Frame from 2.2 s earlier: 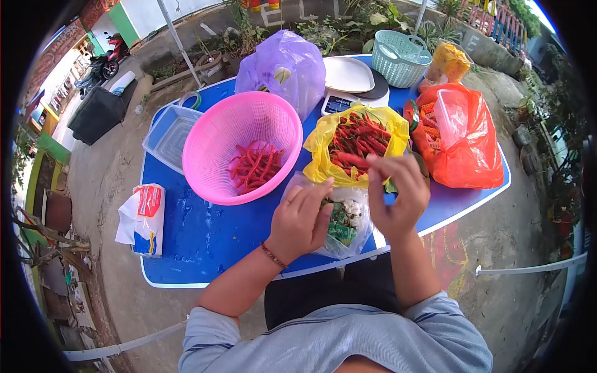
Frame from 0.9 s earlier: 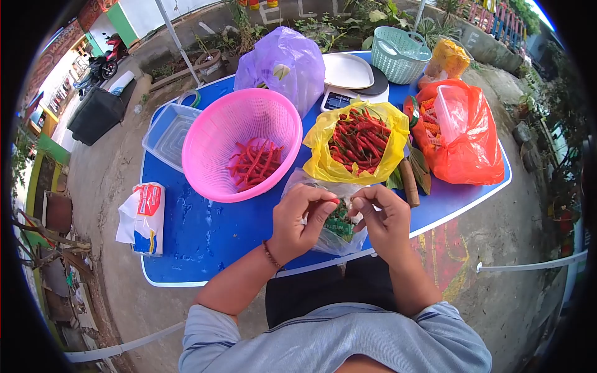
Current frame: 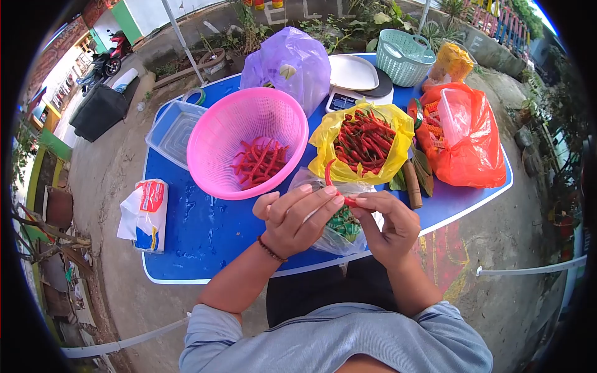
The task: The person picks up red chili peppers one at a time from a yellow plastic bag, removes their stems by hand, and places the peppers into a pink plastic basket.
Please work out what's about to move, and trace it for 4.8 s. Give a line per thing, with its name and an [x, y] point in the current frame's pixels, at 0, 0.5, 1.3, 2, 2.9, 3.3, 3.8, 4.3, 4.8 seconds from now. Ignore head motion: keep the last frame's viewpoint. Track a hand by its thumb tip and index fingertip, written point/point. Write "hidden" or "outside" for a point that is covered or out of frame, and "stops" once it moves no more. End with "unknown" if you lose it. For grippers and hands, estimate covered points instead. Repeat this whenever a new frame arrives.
red chili pepper: hidden hidden hidden [386, 126] [345, 194] [346, 200] [332, 196] [339, 199] hidden
left hand: [329, 206]/[338, 201] [317, 194]/[320, 170] [333, 208]/[347, 178] [335, 206]/[344, 184] [329, 199]/[341, 187] [339, 204]/[346, 195] [336, 203]/[335, 185] [323, 202]/[330, 190] [311, 192]/[317, 158]
right hand: [354, 210]/[356, 201] [327, 165]/[318, 154] [357, 146]/[354, 142] [397, 134]/[394, 128] [354, 198]/[354, 189] [358, 196]/[351, 198] [356, 205]/[357, 196] [351, 206]/[354, 195] [328, 165]/[317, 149]

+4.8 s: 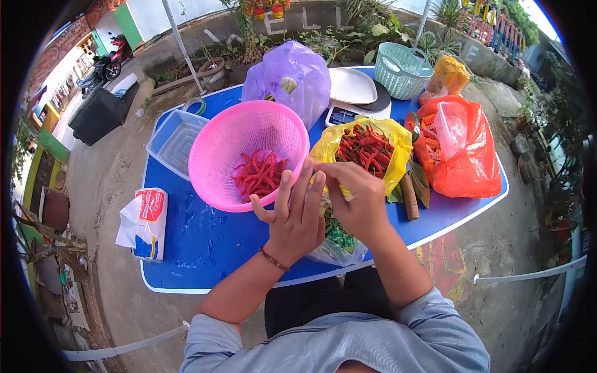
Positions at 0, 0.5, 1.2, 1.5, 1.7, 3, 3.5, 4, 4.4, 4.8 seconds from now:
red chili pepper: hidden hidden [355, 171] [365, 170] [353, 184] [342, 221] [339, 214] [353, 214] [307, 173] hidden
left hand: [312, 205]/[318, 173] [324, 221]/[343, 187] [325, 221]/[335, 194] [330, 218]/[337, 188] [328, 221]/[326, 188] [343, 220]/[342, 215] [339, 220]/[334, 209] [342, 228]/[348, 222] [333, 218]/[315, 192] [344, 226]/[349, 200]
right hand: [329, 179]/[319, 164] [353, 180]/[351, 171] [364, 172]/[364, 166] [371, 163]/[374, 155] [355, 187]/[356, 175] [356, 215]/[348, 217] [356, 213]/[353, 209] [359, 218]/[357, 207] [325, 188]/[327, 173] [371, 169]/[364, 159]

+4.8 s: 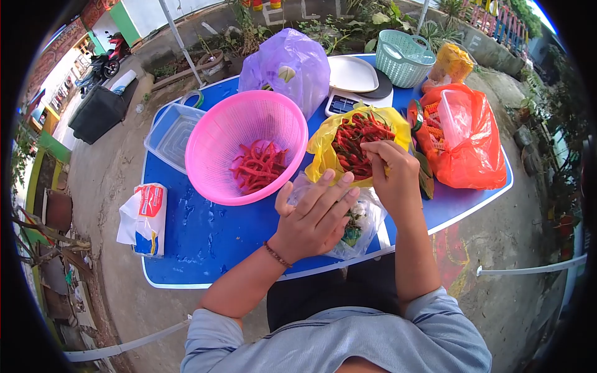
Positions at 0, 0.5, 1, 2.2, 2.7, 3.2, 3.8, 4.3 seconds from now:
red chili pepper: hidden hidden [342, 175] [346, 191] [354, 194] [343, 159] hidden hidden
left hand: [345, 218]/[349, 191] [347, 213]/[341, 178] [347, 213]/[335, 187] [334, 206]/[336, 199] [334, 204]/[337, 200] [335, 223]/[325, 210] [346, 213]/[338, 177] [345, 212]/[334, 178]
right hand: [372, 159]/[365, 148] [357, 174]/[357, 167] [357, 175]/[359, 165] [347, 202]/[347, 179] [368, 199]/[371, 185] [361, 178]/[372, 166] [348, 171]/[345, 162] [353, 162]/[356, 154]

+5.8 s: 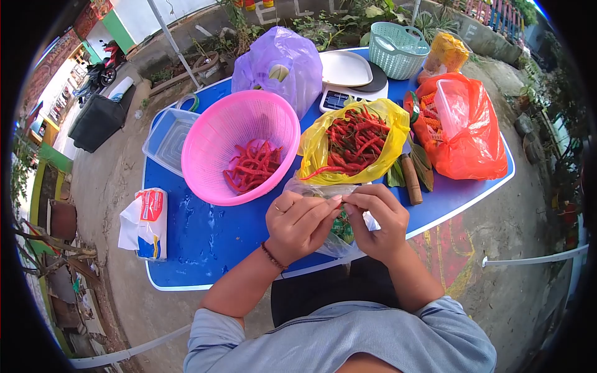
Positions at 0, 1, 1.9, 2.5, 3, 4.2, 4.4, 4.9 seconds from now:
red chili pepper: [340, 200] [339, 202] [337, 205] [333, 203] [285, 151] hidden hidden hidden
left hand: [333, 208]/[335, 199] [334, 204]/[333, 198] [336, 209]/[334, 195] [330, 212]/[331, 201] [320, 212]/[308, 196] [337, 211]/[342, 185] stops
right hand: [349, 206]/[348, 196] [354, 205]/[353, 199] [351, 213]/[351, 204] [348, 208]/[353, 201] [308, 164]/[309, 150] [364, 191]/[356, 177] [372, 184]/[366, 172] [371, 167]/[367, 153]

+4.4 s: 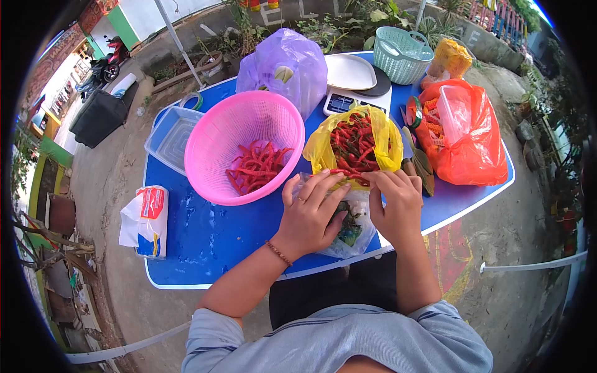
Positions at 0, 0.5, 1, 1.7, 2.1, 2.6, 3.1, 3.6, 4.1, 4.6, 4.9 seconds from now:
red chili pepper: [346, 173] [346, 173] [336, 172] [340, 200] [337, 207] [346, 208] [346, 211] [344, 206] [334, 202] [341, 209] [346, 189]
left hand: [341, 213]/[346, 187] [341, 212]/[344, 187] [337, 210]/[342, 198] [329, 203]/[331, 186] [337, 208]/[340, 193] [343, 213]/[342, 204] [345, 216]/[343, 208] [341, 210]/[340, 203] [337, 205]/[333, 199] [341, 211]/[341, 199] [331, 209]/[332, 201]
right hand: [374, 187]/[368, 175] [374, 171]/[370, 156] [342, 176]/[340, 169] [345, 210]/[340, 200] [345, 219]/[340, 211] [361, 210]/[361, 203] [359, 213]/[356, 213] [358, 207]/[357, 204] [361, 204]/[362, 199] [358, 214]/[355, 201] [373, 201]/[375, 192]

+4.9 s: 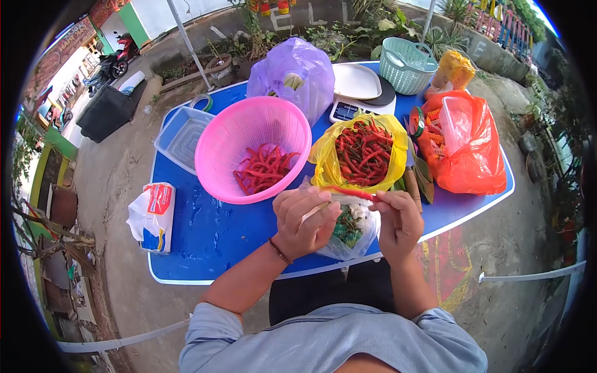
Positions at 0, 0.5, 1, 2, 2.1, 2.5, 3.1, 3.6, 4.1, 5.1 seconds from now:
red chili pepper: [349, 192] [286, 155] hidden hidden hidden hidden hidden hidden hidden hidden
red chili pepper: hidden hidden hidden [357, 176] [352, 178] [331, 191] [329, 222] [346, 207] [340, 206] [319, 172]
left hand: [334, 211]/[335, 204] [326, 200]/[306, 167] [345, 213]/[348, 184] [341, 206]/[337, 178] [336, 205]/[335, 182] [325, 202]/[331, 196] [338, 214]/[337, 208] [340, 214]/[343, 206] [340, 208]/[340, 197] [327, 212]/[324, 200]
right hand: [373, 205]/[376, 197] [315, 168]/[308, 156] [364, 170]/[359, 162] [366, 172]/[365, 162] [361, 184]/[360, 170] [344, 218]/[335, 205] [353, 212]/[352, 204] [358, 209]/[360, 204] [359, 218]/[364, 214] [349, 188]/[350, 183]

